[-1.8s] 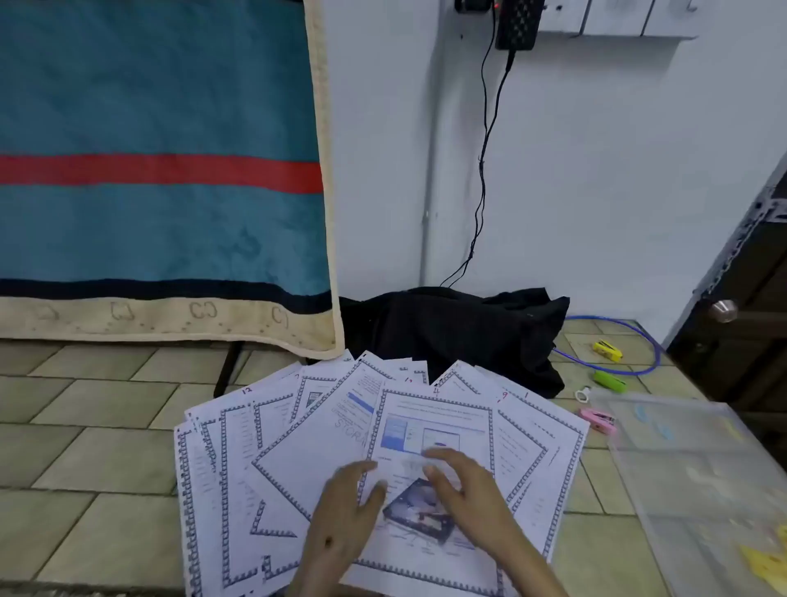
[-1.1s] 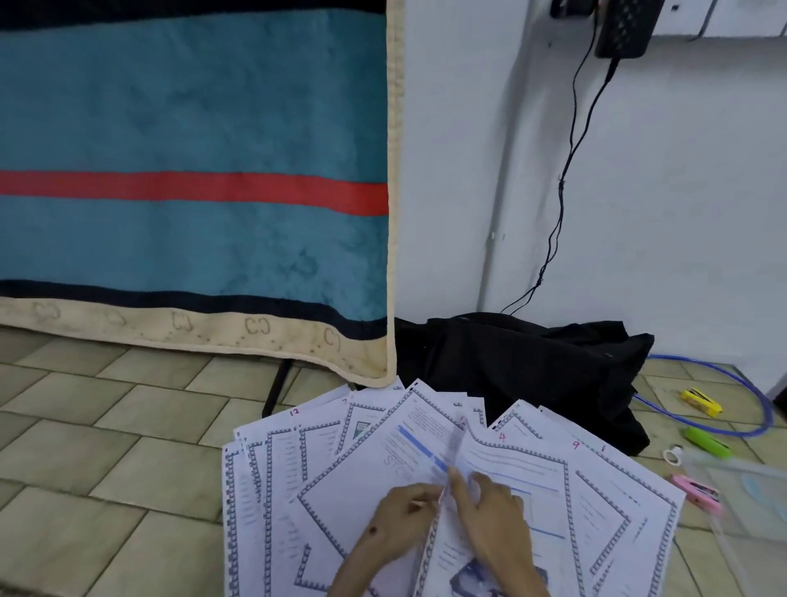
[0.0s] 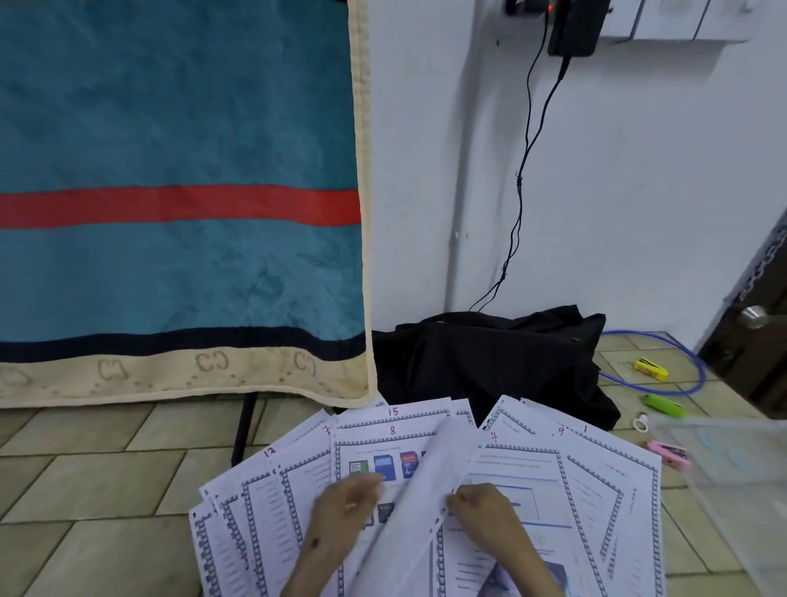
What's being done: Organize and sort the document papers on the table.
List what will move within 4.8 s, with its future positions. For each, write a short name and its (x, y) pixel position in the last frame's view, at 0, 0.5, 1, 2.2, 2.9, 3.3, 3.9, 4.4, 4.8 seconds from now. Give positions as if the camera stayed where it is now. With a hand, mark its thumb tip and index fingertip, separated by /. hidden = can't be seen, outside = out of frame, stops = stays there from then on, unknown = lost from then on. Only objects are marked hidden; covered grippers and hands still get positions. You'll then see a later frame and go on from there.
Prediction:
text sheet numbered 1: (635, 513) (635, 513) (632, 533) (735, 362) (604, 532) (547, 523) (558, 527) (562, 540) (571, 541)
blue table sheet numbered 12: (418, 511) (401, 503) (373, 542) stops
memory card pictures sheet numbered 8: (381, 486) (384, 465) hidden hidden hidden hidden hidden hidden hidden
text sheet numbered 7: (271, 523) (271, 523) (271, 523) (271, 523) (271, 523) (271, 523) (278, 539) (285, 555) (279, 562)
text sheet numbered 13: (237, 517) (237, 517) (237, 517) (237, 517) (237, 517) (237, 517) (237, 517) (234, 494) (222, 499)
left hand: (384, 495)/(388, 480) (390, 461)/(375, 458) (526, 521)/(491, 482) (512, 531)/(480, 515) (497, 511)/(481, 482) (464, 498)/(456, 486) (281, 529)/(258, 514) (257, 512)/(254, 504) (261, 515)/(249, 508)
right hand: (449, 495)/(470, 518) (449, 488)/(437, 505) (645, 495)/(659, 497) outside (630, 420)/(620, 434) (567, 490)/(587, 452) (589, 500)/(577, 481) (542, 476)/(538, 451) (350, 550)/(343, 494)

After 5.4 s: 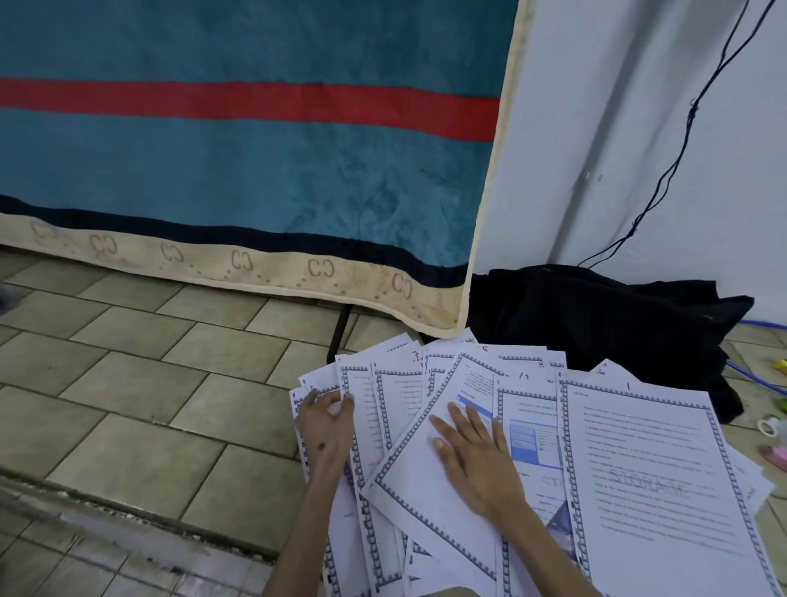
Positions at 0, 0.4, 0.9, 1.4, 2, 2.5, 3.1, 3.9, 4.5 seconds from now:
blue table sheet numbered 12: (440, 468) (440, 468) (458, 459) (465, 453) (506, 476) (507, 479) (504, 479) (528, 493) (535, 492)
memory card pictures sheet numbered 8: hidden hidden hidden hidden (454, 461) (491, 470) (490, 471) (516, 487) (521, 489)
blue pictures sheet numbered 15: (502, 353) (502, 353) (502, 353) (502, 353) (502, 353) (502, 353) (457, 439) (497, 478) (499, 478)
text sheet numbered 10: (401, 404) (401, 404) (401, 404) (401, 404) (401, 404) (401, 404) (401, 404) (401, 404) (437, 465)
text sheet numbered 7: (369, 443) (377, 443) (426, 420) stops
text sheet numbered 13: (323, 382) (330, 381) (336, 415) stops
left hand: (347, 394)/(348, 401) (348, 403)/(329, 394) (445, 409)/(436, 397) (424, 386)/(425, 388) (434, 406)/(414, 392) (461, 385)/(506, 419) (447, 405)/(450, 401) (505, 441)/(514, 422) (395, 415)/(373, 390)
right hand: (444, 441)/(432, 408) (439, 438)/(436, 410) (547, 401)/(524, 395) (557, 426)/(559, 406) (520, 425)/(558, 376) (493, 398)/(504, 428) (506, 411)/(516, 427) (553, 396)/(508, 416) (524, 427)/(516, 431)

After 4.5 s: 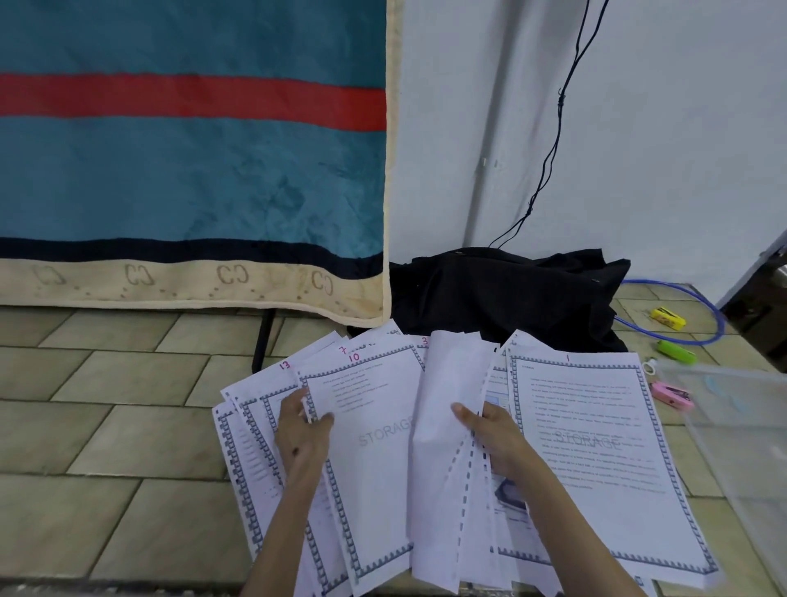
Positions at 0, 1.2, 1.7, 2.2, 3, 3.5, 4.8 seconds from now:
text sheet numbered 2: (240, 476) (240, 476) (240, 476) (240, 476) (240, 476) (240, 476) (297, 482)
text sheet numbered 3: hidden (386, 426) (356, 426) (360, 442) hidden hidden hidden
blue table sheet numbered 12: (467, 462) (479, 468) (512, 469) (450, 442) (418, 438) stops
memory card pictures sheet numbered 8: (455, 462) (467, 465) (500, 470) (438, 448) hidden hidden hidden
blue pictures sheet numbered 15: (437, 455) (451, 462) (485, 464) (429, 448) (433, 335) stops
text sheet numbered 10: (373, 455) (428, 457) (450, 447) (403, 448) (343, 429) stops
text sheet numbered 7: (306, 413) (306, 413) (306, 413) (306, 413) (306, 413) (277, 449) (353, 431)
text sheet numbered 13: (261, 425) (261, 425) (261, 425) (261, 425) (251, 413) (310, 443) (340, 423)
left hand: (328, 414)/(303, 393) (376, 407)/(346, 386) (319, 410)/(313, 417) (356, 415)/(341, 414) (257, 425)/(261, 418) (298, 390)/(307, 391) (264, 422)/(256, 409)
right hand: (452, 404)/(446, 409) (463, 402)/(458, 424) (494, 406)/(483, 411) (439, 374)/(439, 381) (331, 437)/(358, 388) (320, 404)/(316, 420) (339, 410)/(334, 415)

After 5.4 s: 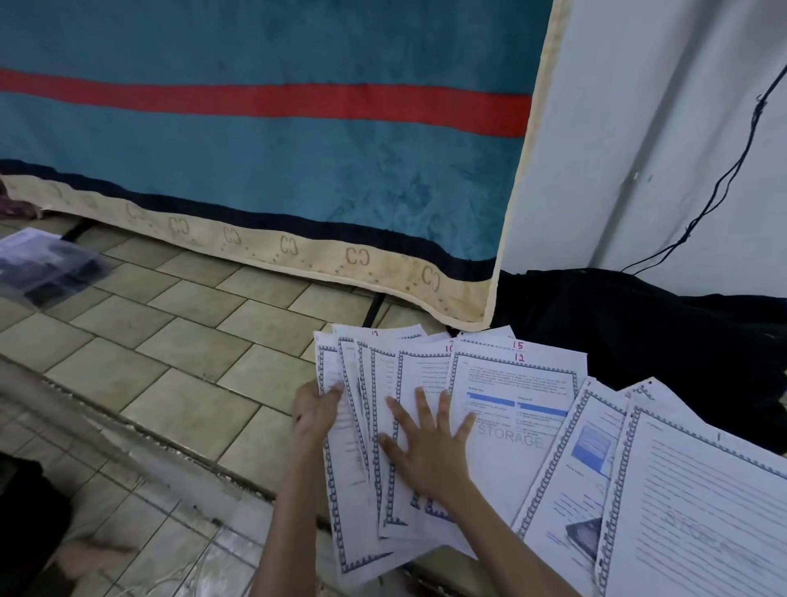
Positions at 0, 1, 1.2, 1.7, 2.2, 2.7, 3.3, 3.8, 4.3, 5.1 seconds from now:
text sheet numbered 1: (701, 523) (701, 523) (701, 523) (710, 565) outside (595, 475) (612, 506) (631, 527) (613, 485) (671, 457)
text sheet numbered 2: (354, 474) (618, 483) (622, 496) (612, 500) (605, 494) (577, 479) (541, 485) (540, 499) (676, 383) (700, 367)
blue table sheet numbered 12: (504, 443) (504, 443) (504, 443) (504, 443) (504, 443) (504, 443) (504, 443) (490, 432) (488, 437) (515, 447)
blue pictures sheet numbered 15: (532, 351) (532, 351) (532, 351) (532, 351) (532, 351) (532, 351) (532, 351) (532, 351) (522, 343) (463, 443)
left hand: (340, 385)/(344, 390) (513, 391)/(503, 385) (529, 421)/(515, 404) (529, 420)/(512, 402) (528, 418)/(511, 401) (498, 356)/(521, 382) (510, 357)/(544, 381) (478, 382)/(461, 365) (483, 369)/(465, 355) (460, 377)/(451, 362)
right hand: (380, 437)/(389, 392) (654, 416)/(617, 431) (610, 471)/(621, 478) (764, 530)/outside outside (629, 445)/(619, 438) (648, 484)/(649, 469) (634, 499)/(653, 499) (645, 475)/(659, 476) (508, 401)/(515, 420)

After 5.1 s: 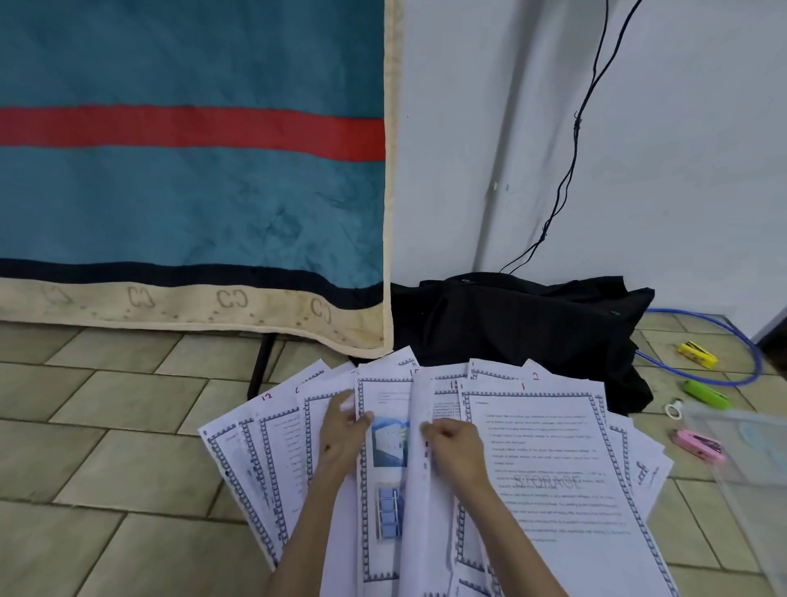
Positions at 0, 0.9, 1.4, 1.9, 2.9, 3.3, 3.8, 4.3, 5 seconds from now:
text sheet numbered 3: hidden hidden hidden hidden hidden (372, 423) (385, 465) (346, 462) (358, 394)
blue table sheet numbered 12: (430, 480) (455, 483) (460, 485) (425, 505) (406, 497) (407, 501) (443, 495) (411, 496) (617, 442)
blue pictures sheet numbered 15: (386, 474) (381, 460) (390, 468) (391, 469) (384, 429) (397, 457) (433, 471) (404, 465) (376, 493)
left hand: (368, 411)/(357, 396) (402, 417)/(397, 410) (394, 397)/(429, 406) (351, 380)/(377, 401) (376, 400)/(378, 399) (328, 426)/(310, 409) (375, 415)/(363, 416) (321, 412)/(315, 415) (366, 350)/(363, 341)
right hand: (419, 427)/(427, 450) (441, 407)/(443, 425) (491, 385)/(468, 404) (453, 405)/(434, 369) (427, 409)/(408, 401) (437, 406)/(448, 425) (480, 406)/(495, 421) (457, 369)/(452, 360) (436, 408)/(414, 421)

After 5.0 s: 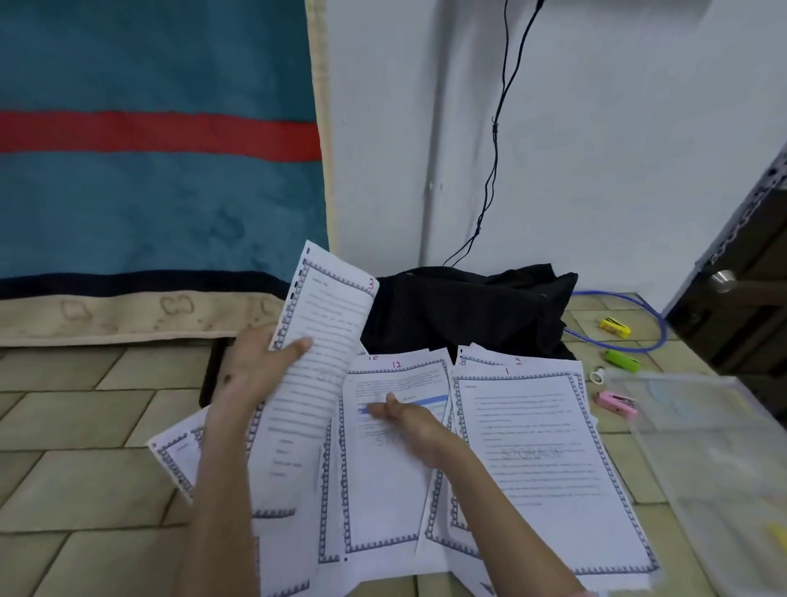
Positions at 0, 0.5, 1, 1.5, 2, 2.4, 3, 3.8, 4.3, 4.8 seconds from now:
text sheet numbered 1: (541, 465) (541, 465) (526, 474) (524, 466) (574, 403) (457, 426) (355, 427) (499, 426) (510, 478) (462, 454)
text sheet numbered 2: (539, 366) (539, 366) (536, 367) (520, 367) (524, 505) (471, 551) (281, 361) (423, 331) (495, 367) (428, 337)
text sheet numbered 3: (307, 382) (370, 394) (372, 464) (370, 460) (366, 458) (363, 461) (345, 295) (476, 295) (498, 354) (452, 317)
left hand: (312, 339)/(310, 332) (323, 321)/(325, 321) (336, 407)/(325, 400) (335, 409)/(323, 404) (330, 409)/(321, 407) (308, 378)/(331, 411) (321, 392)/(319, 370) (365, 375)/(369, 374) (448, 425)/(446, 429) (425, 411)/(411, 393)
right hand: (387, 393)/(368, 408) (372, 465)/(392, 469) (547, 440)/(598, 442) (565, 431)/(581, 425) (633, 393)/(628, 397) (472, 403)/(476, 398) (401, 404)/(411, 386) (516, 407)/(513, 410) (558, 458)/(568, 437) (502, 434)/(502, 414)

